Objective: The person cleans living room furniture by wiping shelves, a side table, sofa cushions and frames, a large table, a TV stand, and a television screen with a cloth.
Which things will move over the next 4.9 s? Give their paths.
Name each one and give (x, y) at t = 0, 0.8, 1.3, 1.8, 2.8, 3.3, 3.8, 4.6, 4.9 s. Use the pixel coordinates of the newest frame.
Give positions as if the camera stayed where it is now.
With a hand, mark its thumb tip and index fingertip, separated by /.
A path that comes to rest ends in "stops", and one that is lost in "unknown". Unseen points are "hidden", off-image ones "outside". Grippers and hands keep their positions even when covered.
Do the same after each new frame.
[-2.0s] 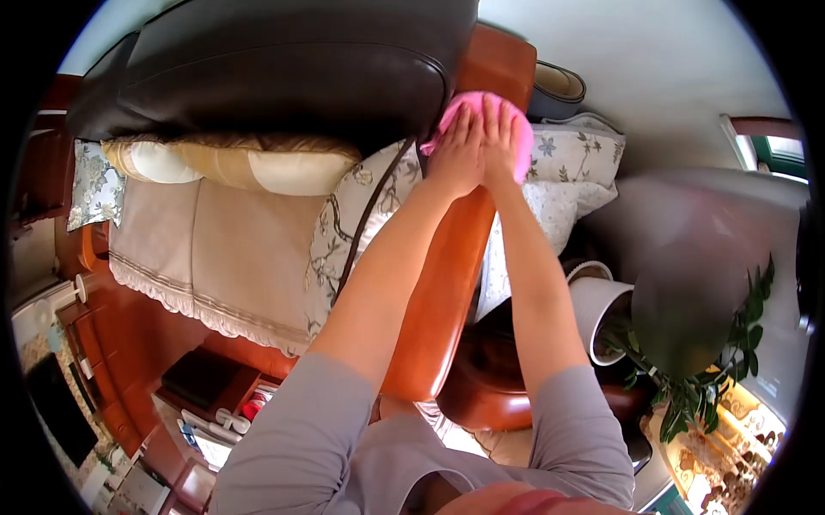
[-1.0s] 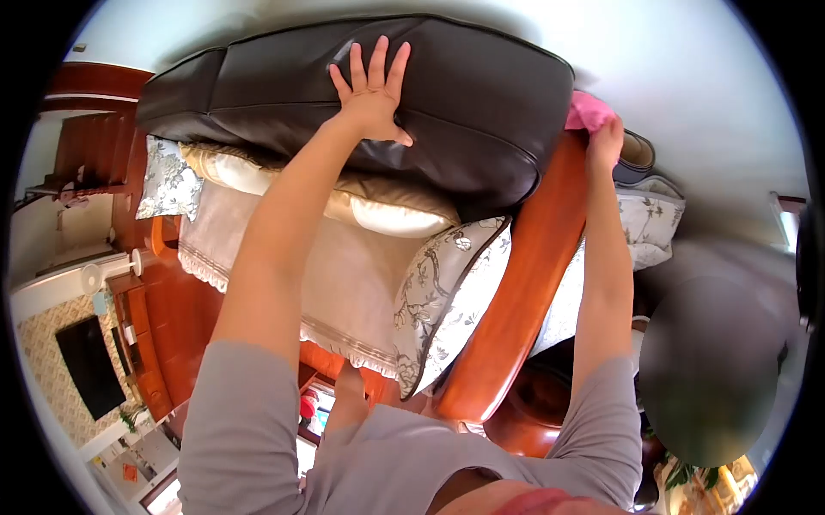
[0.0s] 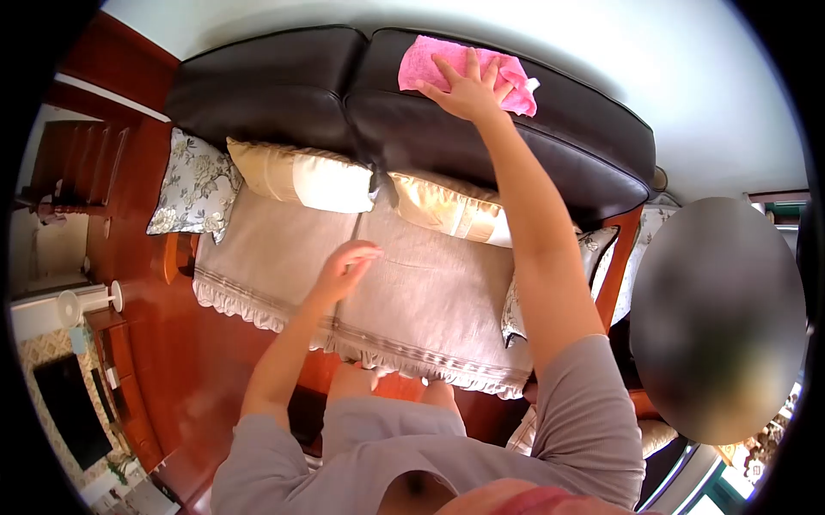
pink cleaning cloth: (464, 72) (346, 43) (265, 50) (182, 98) (186, 158) (172, 283) (151, 391) (237, 445) (253, 450)
left hand: (369, 261)/(376, 248) (222, 113)/(201, 72) (222, 113)/(206, 72) (150, 191)/(147, 182) (155, 207)/(150, 197) (155, 354)/(153, 346) (167, 408)/(168, 400) (300, 485)/(299, 481) (296, 475)/(296, 474)
right hand: (421, 88)/(440, 60) (327, 46)/(345, 28) (246, 55)/(262, 39) (175, 109)/(180, 99) (178, 168)/(182, 156) (167, 301)/(168, 293) (142, 379)/(150, 387) (234, 443)/(235, 447) (259, 443)/(260, 454)

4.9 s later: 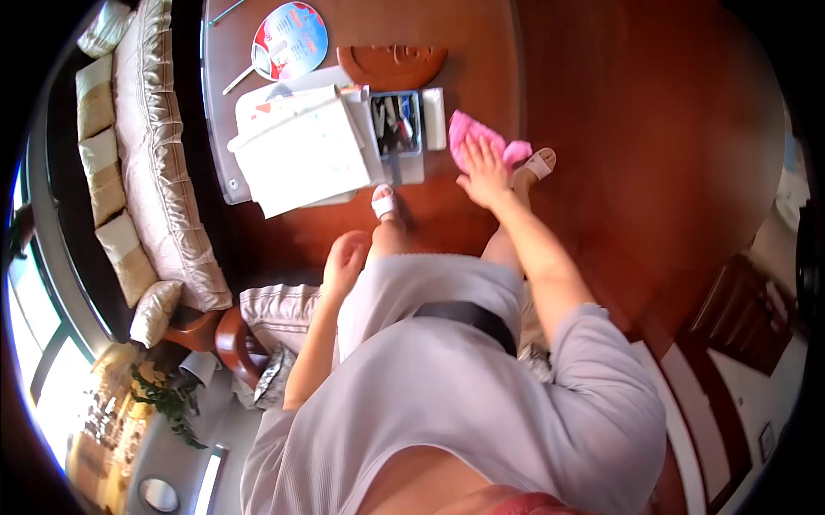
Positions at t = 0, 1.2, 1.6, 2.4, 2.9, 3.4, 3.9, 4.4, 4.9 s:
pink cleaning cloth: (482, 143) outside outside (337, 0) (335, 1) outside (369, 15) (260, 65) (209, 86)
round blue and red hand fan: (290, 41) (290, 41) (290, 41) (284, 42) (279, 29) (306, 138) stops
left hand: (361, 245)/(364, 236) (443, 47)/(423, 37) (434, 44)/(414, 31) (305, 40)/(279, 92) (285, 42)/(272, 67) (310, 171)/(285, 182) (379, 13)/(371, 6) (302, 42)/(282, 50) (301, 46)/(277, 60)
right hand: (465, 176)/(464, 144) (464, 3)/outside outside outside/(325, 1) outside/(325, 3) outside/(324, 4) (396, 3)/(393, 17) (264, 57)/(263, 76) (216, 83)/(210, 95)

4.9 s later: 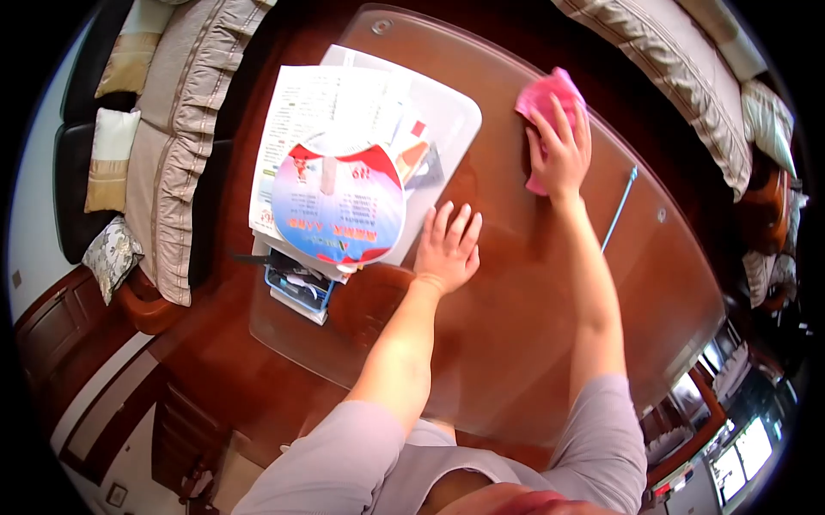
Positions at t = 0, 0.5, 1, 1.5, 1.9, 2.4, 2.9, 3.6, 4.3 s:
pink cleaning cloth: (550, 116) (361, 26) (558, 115) (608, 194) (608, 194) (608, 194) (608, 187) (616, 194) (496, 248)
thin light blue stick: (620, 209) (620, 209) (620, 209) (620, 209) (605, 240) (463, 182) stops
left hand: (472, 247)/(480, 217) (471, 246)/(476, 220) (472, 249)/(482, 217) (473, 247)/(484, 218) (473, 250)/(480, 219) (480, 267)/(494, 238) (479, 261)/(505, 243) (478, 261)/(507, 243) (472, 249)/(487, 225)
right hand: (542, 126)/(532, 106) (356, 44)/(336, 37) (555, 125)/(556, 102) (609, 255)/(620, 252) (597, 256)/(606, 256) (459, 203)/(469, 194) (600, 172)/(613, 162) (623, 200)/(628, 182) (500, 258)/(508, 241)

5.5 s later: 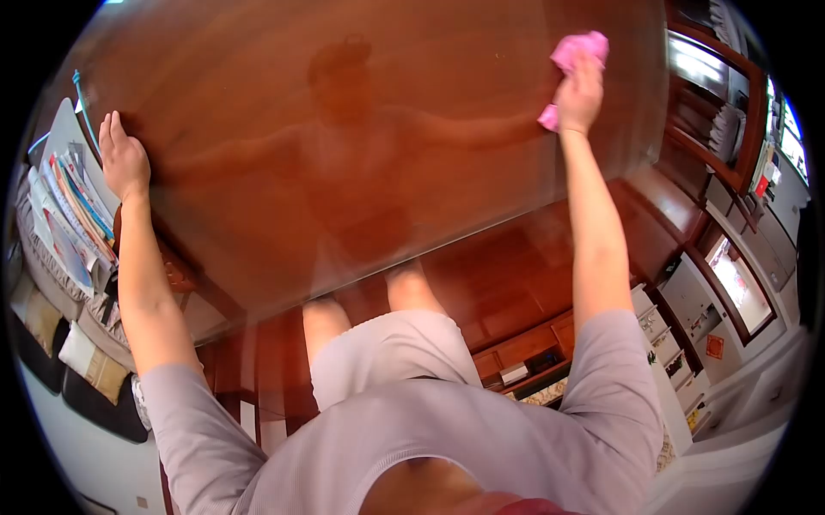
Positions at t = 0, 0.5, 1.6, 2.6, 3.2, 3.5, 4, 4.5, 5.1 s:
pink cleaning cloth: (577, 67) (267, 235) (648, 135) outside outside hidden hidden outside (614, 187)
left hand: (123, 135)/(115, 109) (278, 251)/(252, 227) outside outside outside outside outside outside outside
right hand: (569, 69)/(570, 50) (282, 246)/(264, 233) (655, 131)/(661, 119) outside outside unknown

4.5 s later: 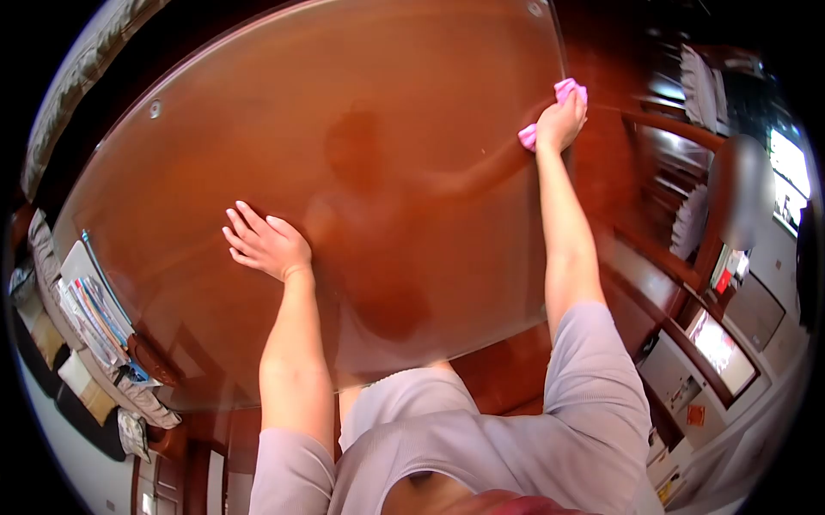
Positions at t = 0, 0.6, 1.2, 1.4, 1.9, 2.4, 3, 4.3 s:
pink cleaning cloth: (558, 109) (518, 337) (446, 409) (418, 408) (364, 403) (351, 371) (359, 343) (355, 210)
left hand: (268, 218)/(240, 202) (267, 205)/(235, 193) (429, 419)/(435, 390) (404, 407)/(409, 385) (297, 414)/(302, 393) (320, 393)/(324, 384) (279, 385)/(261, 375) (264, 362)/(215, 362)
right hand: (565, 103)/(573, 88) (534, 330)/(537, 322) (487, 410)/(452, 389) (452, 420)/(430, 399) (435, 400)/(426, 384) (400, 384)/(397, 374) (352, 351)/(335, 344) (330, 215)/(340, 189)

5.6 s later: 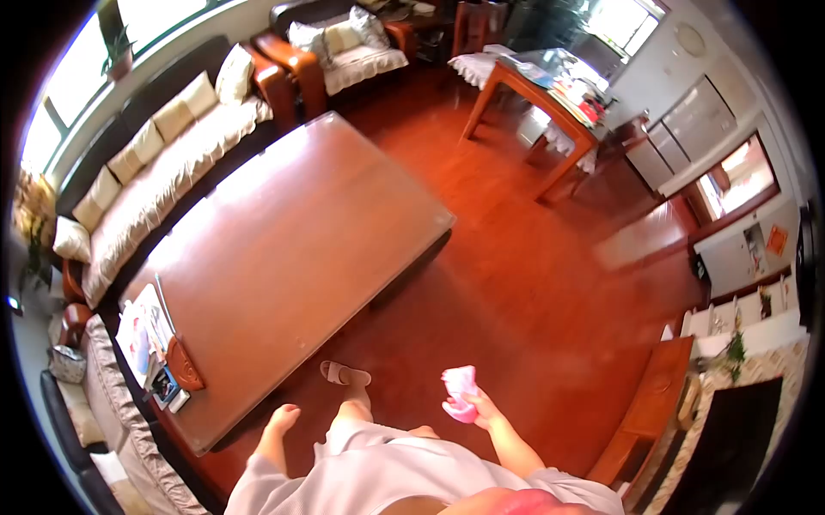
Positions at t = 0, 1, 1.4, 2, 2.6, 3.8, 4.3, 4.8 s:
pink cleaning cloth: (460, 393) outside outside (629, 507) (651, 479) (673, 436) stops
left hand: (297, 410)/(296, 408) (507, 352)/(500, 351) (620, 365)/(615, 363) (622, 408)/(616, 406) (683, 399)/(680, 399) (676, 399)/(673, 400) (671, 394)/(669, 395) (668, 392)/(665, 393)
right hand: (459, 394)/(455, 384) outside outside (636, 510)/(637, 508) (659, 479)/(657, 478) (685, 417)/(690, 410) (685, 416)/(690, 408) (689, 405)/(695, 407)

